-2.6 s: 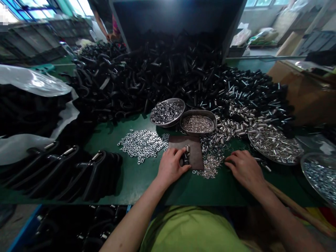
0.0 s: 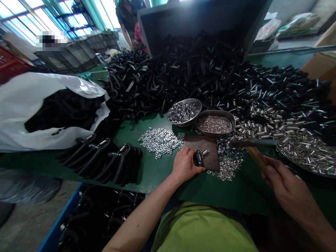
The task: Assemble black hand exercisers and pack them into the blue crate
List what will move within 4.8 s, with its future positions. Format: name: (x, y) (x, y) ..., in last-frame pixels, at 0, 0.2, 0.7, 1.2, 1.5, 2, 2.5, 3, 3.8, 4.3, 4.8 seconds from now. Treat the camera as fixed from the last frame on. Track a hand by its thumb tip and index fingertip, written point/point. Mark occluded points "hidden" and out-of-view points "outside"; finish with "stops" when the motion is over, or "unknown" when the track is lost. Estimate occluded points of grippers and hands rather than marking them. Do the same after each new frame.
wooden-handled hammer: (262, 163) (239, 175) (251, 174) (288, 186) stops
black exerciser handle with spring: (198, 159) (198, 159) (199, 158) (207, 154) (218, 154) (212, 159) (208, 164) (217, 181) (219, 183) (208, 181) (203, 178)
black hooked exerciser handle: hidden hidden hidden hidden hidden hidden (126, 90) (195, 194) (195, 174) (190, 169) (190, 168)
left hand: (204, 170)/(197, 154) (204, 169)/(197, 154) (205, 169)/(197, 154) (211, 159)/(205, 156) (196, 141)/(196, 139) (150, 104)/(147, 105) (130, 89)/(126, 87) (199, 180)/(201, 182) (219, 184)/(200, 164) (208, 172)/(196, 153) (205, 178)/(194, 149)
right hand: (265, 170)/(259, 161) (224, 163)/(214, 153) (237, 167)/(230, 154) (243, 170)/(243, 152) (210, 153)/(208, 148) unknown

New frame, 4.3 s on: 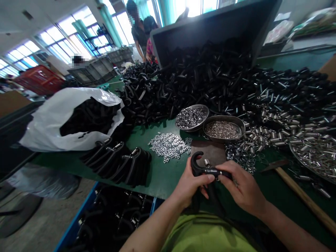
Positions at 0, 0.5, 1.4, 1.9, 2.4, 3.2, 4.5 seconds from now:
black exerciser handle with spring: (215, 188) (210, 184) (206, 170) stops
black hooked exerciser handle: (196, 174) (197, 173) (197, 156) (198, 157) (198, 157) (196, 153) (198, 153)
left hand: (215, 178)/(202, 159) (212, 184)/(200, 154) (206, 160)/(198, 146) (206, 162)/(198, 147) (204, 162)/(200, 149) (202, 161)/(204, 161) (200, 161)/(202, 157)
right hand: (219, 175)/(215, 172) (204, 165)/(206, 170) (320, 155)/(317, 152) (326, 159)/(322, 156) outside (207, 153)/(202, 149) (207, 150)/(203, 146)

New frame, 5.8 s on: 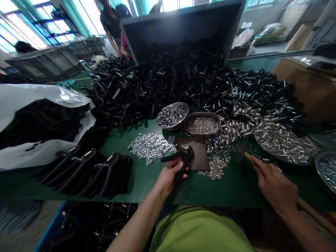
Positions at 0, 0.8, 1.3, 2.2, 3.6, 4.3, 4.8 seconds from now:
wooden-handled hammer: (276, 182) (281, 181) (281, 181) (281, 181) (257, 159) (214, 161) (224, 150)
black exerciser handle with spring: (171, 158) (177, 163) (177, 163) (178, 155) hidden hidden (177, 156)
black hooked exerciser handle: (183, 167) (190, 164) stops
left hand: (184, 162)/(185, 157) (224, 179)/(224, 179) (223, 171)/(225, 170) (179, 157)/(178, 159) (187, 155)/(186, 154) (187, 155)/(185, 154) (181, 165)/(179, 161)
right hand: (256, 168)/(254, 156) (235, 164)/(234, 167) (236, 162)/(234, 161) (190, 145)/(188, 146) (251, 161)/(247, 158) (207, 150)/(200, 138) (215, 157)/(208, 140)

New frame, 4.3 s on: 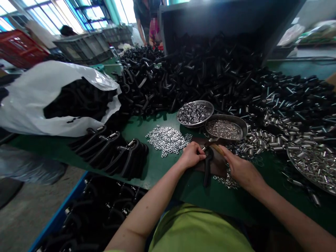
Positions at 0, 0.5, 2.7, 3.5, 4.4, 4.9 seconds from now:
wooden-handled hammer: (239, 170) (260, 162) hidden (333, 214) stops
black exerciser handle with adjusting screw: hidden hidden hidden (181, 117) (178, 154) (180, 154)
left hand: (205, 156)/(203, 155) (197, 165)/(195, 161) (196, 98)/(193, 96) (175, 106)/(177, 105) (174, 157)/(175, 153) (174, 156)/(175, 153)
right hand: (232, 156)/(225, 142) (244, 167)/(239, 147) (273, 175)/(260, 168) (264, 153)/(263, 152) (265, 153)/(269, 154) (277, 150)/(272, 141)

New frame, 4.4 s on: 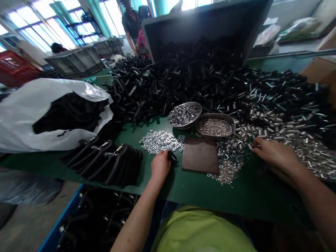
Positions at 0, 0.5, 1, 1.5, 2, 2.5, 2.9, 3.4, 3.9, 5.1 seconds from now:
black exerciser handle with adjusting screw: (171, 157) (173, 156) (188, 168) (195, 179) (203, 185) (216, 197) (206, 186) (204, 188) (203, 175) (196, 173)
silver coil spring: hidden (257, 144) (215, 168) (211, 166) (211, 169) (228, 179) (212, 163) (208, 165) hidden (191, 154)
left hand: (167, 159)/(169, 156) (168, 158)/(169, 155) (204, 171)/(202, 167) (204, 174)/(207, 172) (217, 179)/(212, 179) (232, 190)/(226, 193) (214, 170)/(216, 178) (204, 165)/(213, 179) (212, 170)/(211, 180) (193, 157)/(196, 163)
right hand: (254, 147)/(258, 148) (259, 142)/(256, 134) (216, 169)/(214, 167) (209, 167)/(209, 163) (212, 171)/(209, 168) (236, 179)/(233, 173) (300, 214)/(300, 215) (210, 174)/(209, 174) (209, 167)/(204, 170) (210, 166)/(204, 163)

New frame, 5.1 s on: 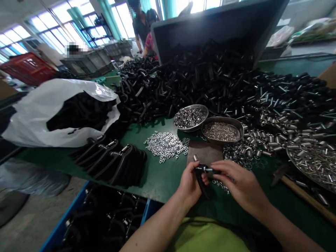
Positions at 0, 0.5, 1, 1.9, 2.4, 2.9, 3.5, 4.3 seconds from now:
black exerciser handle with adjusting screw: (202, 179) (194, 175) (196, 176) (203, 167) stops
silver coil spring: (196, 159) (188, 158) (191, 158) (209, 158) stops
left hand: (198, 162)/(201, 168) (193, 164)/(195, 169) (196, 164)/(198, 168) (208, 172)/(202, 161) (208, 173)/(203, 161) (208, 176)/(202, 161) (208, 178)/(203, 161) (209, 176)/(207, 158)
right hand: (217, 174)/(210, 170) (202, 174)/(200, 165) (205, 172)/(203, 164) (281, 147)/(275, 148) (326, 167)/(327, 168) (328, 149)/(323, 146) (203, 154)/(204, 158) (241, 198)/(240, 201)

